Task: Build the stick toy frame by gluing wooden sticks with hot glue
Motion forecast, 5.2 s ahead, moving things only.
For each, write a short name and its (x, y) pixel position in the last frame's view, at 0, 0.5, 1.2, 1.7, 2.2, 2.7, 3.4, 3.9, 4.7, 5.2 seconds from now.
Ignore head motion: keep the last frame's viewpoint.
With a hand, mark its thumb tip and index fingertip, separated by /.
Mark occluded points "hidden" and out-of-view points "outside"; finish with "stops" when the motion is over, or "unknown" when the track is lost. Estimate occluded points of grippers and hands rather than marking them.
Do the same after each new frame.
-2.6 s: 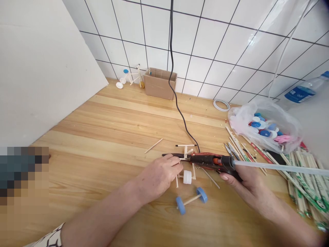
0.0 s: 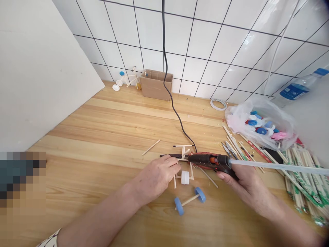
black hot glue gun: (213, 162) (213, 162) (212, 162) (211, 163) (213, 163) (212, 162) (217, 161) (218, 162) stops
left hand: (169, 169)/(178, 175) (169, 169)/(178, 174) (169, 168)/(178, 175) (170, 168)/(180, 174) (169, 168)/(179, 174) (169, 168)/(179, 174) (170, 168)/(180, 171) (178, 161)/(184, 163) (181, 160)/(187, 161) (181, 160)/(186, 160)
right hand: (220, 173)/(217, 169) (219, 173)/(219, 174) (218, 173)/(218, 173) (217, 175)/(220, 176) (219, 173)/(217, 170) (219, 174)/(218, 172) (221, 173)/(220, 172) (223, 174)/(228, 179) (225, 174)/(221, 169) (225, 173)/(218, 165)

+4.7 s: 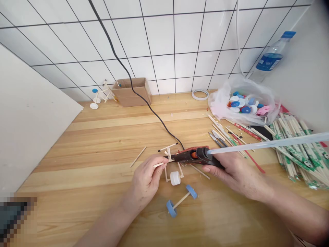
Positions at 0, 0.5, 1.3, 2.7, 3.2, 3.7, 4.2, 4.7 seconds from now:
black hot glue gun: (196, 156) (195, 156) (195, 156) (200, 128) (181, 109) (182, 116) stops
wooden stick toy frame with white wheel: (172, 165) (172, 166) (172, 166) (172, 165) (172, 164) (171, 164) (171, 164) (161, 156)
right hand: (206, 166)/(204, 161) (205, 165)/(200, 158) (205, 166)/(199, 158) (204, 137)/(209, 146) (183, 116)/(183, 114) (193, 131)/(189, 122) (188, 151)/(185, 147) (156, 174)/(161, 170)

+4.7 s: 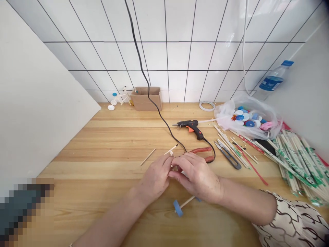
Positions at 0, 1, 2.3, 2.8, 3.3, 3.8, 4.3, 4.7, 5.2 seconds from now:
wooden stick toy frame with white wheel: (172, 156) (171, 165) stops
left hand: (171, 168)/(178, 168) (163, 166)/(170, 164) (165, 166)/(171, 165) (165, 164)/(171, 163) (162, 166)/(168, 163) (171, 169)/(169, 175) (171, 168)/(170, 173) (170, 167)/(170, 172) (170, 165)/(169, 173)
right hand: (169, 171)/(173, 168) (173, 163)/(168, 165) (174, 164)/(169, 167) (175, 165)/(169, 167) (176, 164)/(169, 166) (175, 165)/(170, 167) stops

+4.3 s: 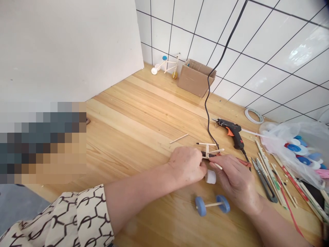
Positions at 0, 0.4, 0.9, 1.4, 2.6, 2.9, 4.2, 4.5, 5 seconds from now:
wooden stick toy frame with white wheel: (207, 161) (207, 161) (207, 160) (206, 161) (214, 162) (214, 163) (217, 167) (213, 166) (208, 164)
left hand: (203, 164)/(197, 167) (202, 162)/(198, 166) (202, 160)/(196, 166) (200, 160)/(194, 165) (210, 170)/(213, 171) (213, 168)/(216, 174) (214, 167)/(217, 167) (208, 161)/(207, 163) (202, 160)/(201, 162)
right hand: (214, 164)/(209, 163) (214, 165)/(209, 163) (213, 165)/(207, 164) (211, 165)/(205, 165) (214, 165)/(208, 170) (213, 166)/(207, 169) (221, 167)/(216, 169) (219, 167)/(214, 168) (216, 164)/(212, 166)

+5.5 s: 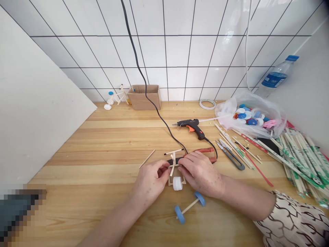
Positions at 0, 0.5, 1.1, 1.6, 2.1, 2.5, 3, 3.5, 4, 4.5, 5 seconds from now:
wooden stick toy frame with white wheel: (175, 169) (172, 168) (162, 169) (160, 167) (158, 169) (157, 168) (159, 170) (166, 172) (168, 174) stops
red-handled pliers: (197, 152) (197, 152) (197, 152) (188, 158) (187, 155) (191, 166) (193, 140) (187, 146) (192, 157) (191, 147) (180, 144)
left hand: (169, 170)/(172, 170) (169, 169)/(170, 164) (163, 169)/(163, 168) (159, 168)/(158, 167) (159, 170)/(156, 167) (157, 169)/(154, 166) (160, 170)/(155, 169) (165, 172)/(162, 172) (160, 173)/(163, 173) stops
right hand: (181, 167)/(180, 168) (179, 168)/(177, 170) (176, 171)/(170, 171) (215, 164)/(208, 166) (209, 160)/(200, 160) (214, 181)/(213, 187) (208, 151)/(205, 153) (202, 155)/(197, 156) (212, 168)/(210, 172) (209, 160)/(207, 162) (194, 151)/(193, 152)

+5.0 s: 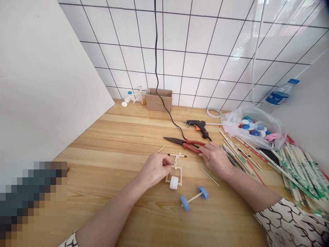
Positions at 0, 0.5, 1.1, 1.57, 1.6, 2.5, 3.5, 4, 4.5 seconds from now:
left hand: (169, 168)/(172, 169) (172, 167)/(173, 170) (173, 165)/(174, 168) (174, 163)/(177, 161) (174, 164)/(177, 161) (174, 166)/(176, 170) (174, 167)/(174, 170) (171, 170)/(172, 174) (168, 174)/(170, 175)
right hand: (200, 152)/(198, 153) (180, 165)/(180, 168) (180, 159)/(178, 162) (177, 159)/(176, 162) (177, 159)/(176, 162) (176, 161)/(175, 166) (183, 158)/(180, 156) (193, 151)/(191, 150) (194, 153)/(190, 152)

